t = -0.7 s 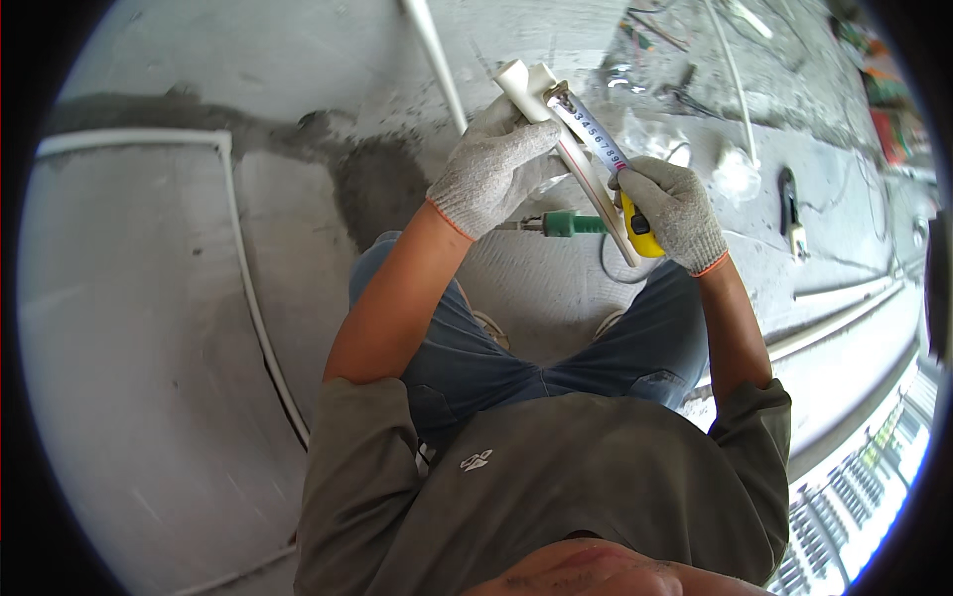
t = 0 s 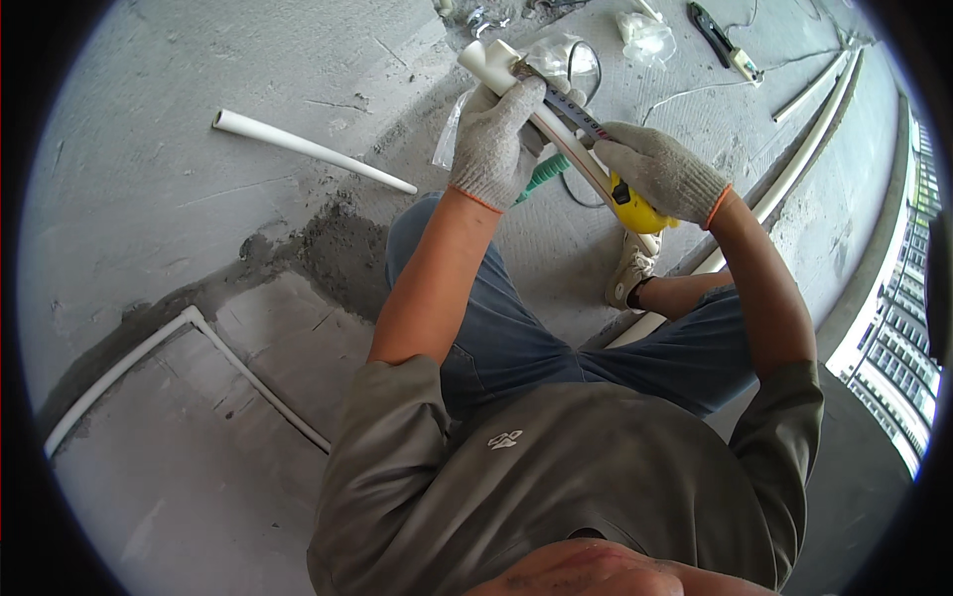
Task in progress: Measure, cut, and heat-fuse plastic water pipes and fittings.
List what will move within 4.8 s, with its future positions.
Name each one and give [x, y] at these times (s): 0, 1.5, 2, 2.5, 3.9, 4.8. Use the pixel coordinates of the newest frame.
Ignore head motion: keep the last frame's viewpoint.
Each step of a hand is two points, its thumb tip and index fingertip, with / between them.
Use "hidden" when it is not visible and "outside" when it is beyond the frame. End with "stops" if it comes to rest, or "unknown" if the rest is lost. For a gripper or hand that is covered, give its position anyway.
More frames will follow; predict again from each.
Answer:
white pipe with tee fitting: [560, 136] [558, 144] [548, 136] [545, 127] [444, 149] [498, 130]
yellow tape measure: [637, 206] [606, 261] [592, 263] [586, 260] [660, 185] [670, 177]
left hand: [533, 83]/[546, 69] [552, 126]/[579, 126] [546, 128]/[579, 138] [544, 123]/[568, 131] [436, 137]/[456, 154] [491, 125]/[507, 141]
right hand: [609, 164]/[599, 138] [571, 185]/[569, 213] [562, 179]/[564, 217] [560, 183]/[562, 215] [650, 173]/[657, 171] [695, 50]/[698, 48]

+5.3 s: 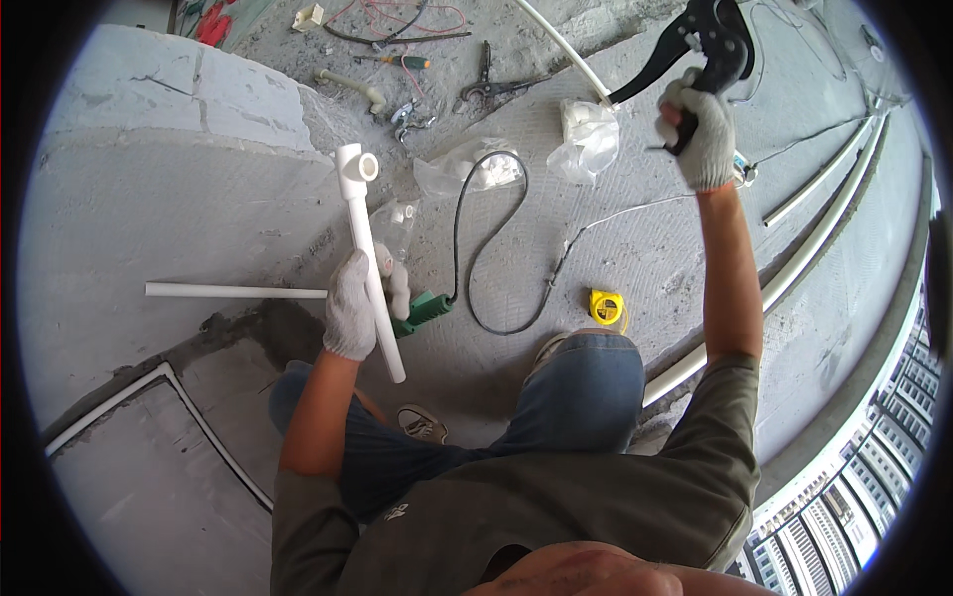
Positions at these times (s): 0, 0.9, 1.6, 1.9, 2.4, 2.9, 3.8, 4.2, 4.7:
white pipe with tee fitting: [369, 265] [326, 312] [356, 351] [359, 355] [374, 349] [374, 355] [371, 343] [360, 330] [345, 330]
black pipe cutter: [700, 60] [354, 362] [374, 364] [393, 360] [384, 369] [391, 372] [390, 364] [382, 354] [365, 365]
left hand: [361, 251]/[385, 268] [309, 313]/[354, 317] [355, 353]/[377, 374] [358, 359]/[380, 377] [375, 353]/[392, 373] [375, 364]/[392, 379] [375, 349]/[388, 365] [357, 360]/[381, 320] [342, 330]/[359, 293]
right hand: [680, 96]/[674, 80] [418, 399]/[393, 305] [451, 397]/[460, 347] [464, 391]/[478, 339] [453, 396]/[473, 343] [459, 397]/[466, 332] [453, 374]/[477, 352] [451, 362]/[471, 345] [436, 367]/[451, 301]

